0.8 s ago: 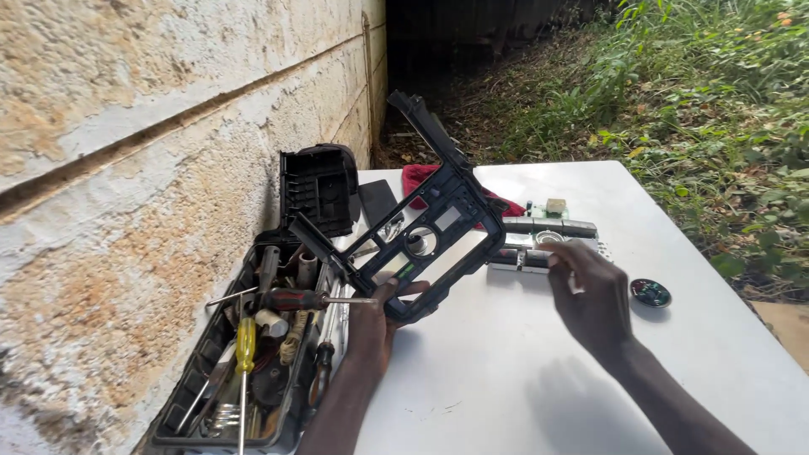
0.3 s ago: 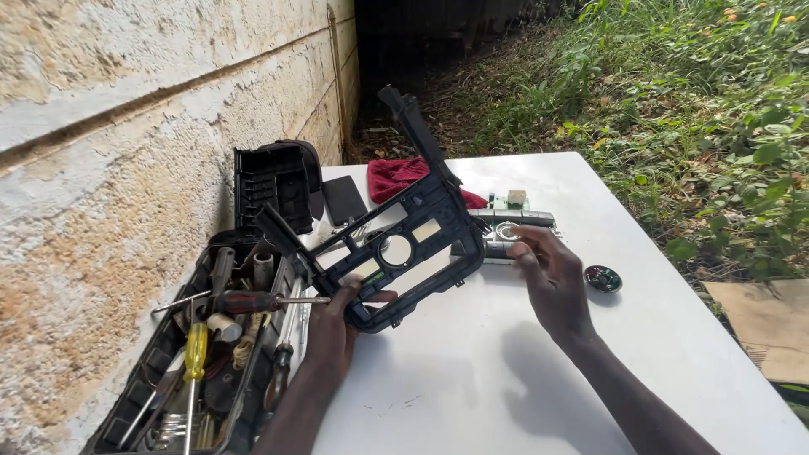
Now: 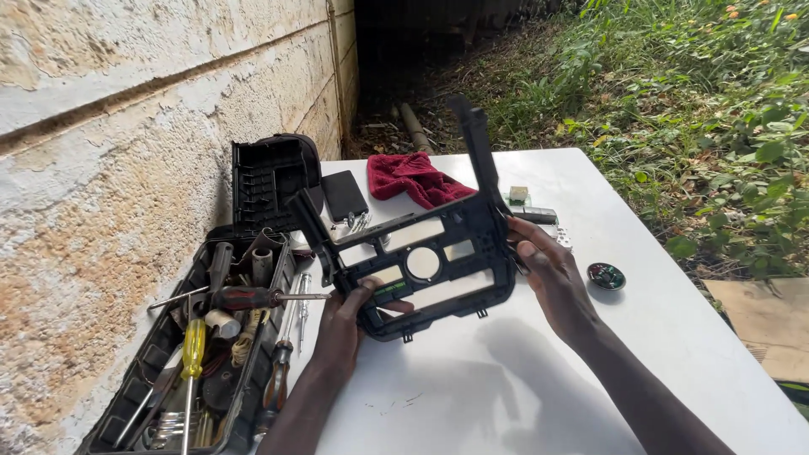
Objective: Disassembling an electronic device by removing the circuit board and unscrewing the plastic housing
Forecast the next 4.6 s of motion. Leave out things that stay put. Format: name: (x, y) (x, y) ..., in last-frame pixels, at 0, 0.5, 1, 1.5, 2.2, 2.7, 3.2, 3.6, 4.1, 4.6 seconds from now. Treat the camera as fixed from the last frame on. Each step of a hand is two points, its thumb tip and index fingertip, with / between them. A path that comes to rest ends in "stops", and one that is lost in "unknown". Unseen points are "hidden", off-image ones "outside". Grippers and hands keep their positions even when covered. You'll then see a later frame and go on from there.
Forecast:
black plastic housing frame: (420, 254) (438, 269) stops
left hand: (370, 282)/(381, 285) (375, 281)/(394, 295) (377, 281)/(395, 297) (377, 282)/(396, 298) (377, 281)/(396, 301) (367, 274)/(388, 292) stops
right hand: (523, 247)/(501, 221) (508, 271)/(490, 252) (510, 273)/(489, 260) (510, 274)/(496, 261) (509, 276)/(492, 265) (500, 282)/(482, 271) stops

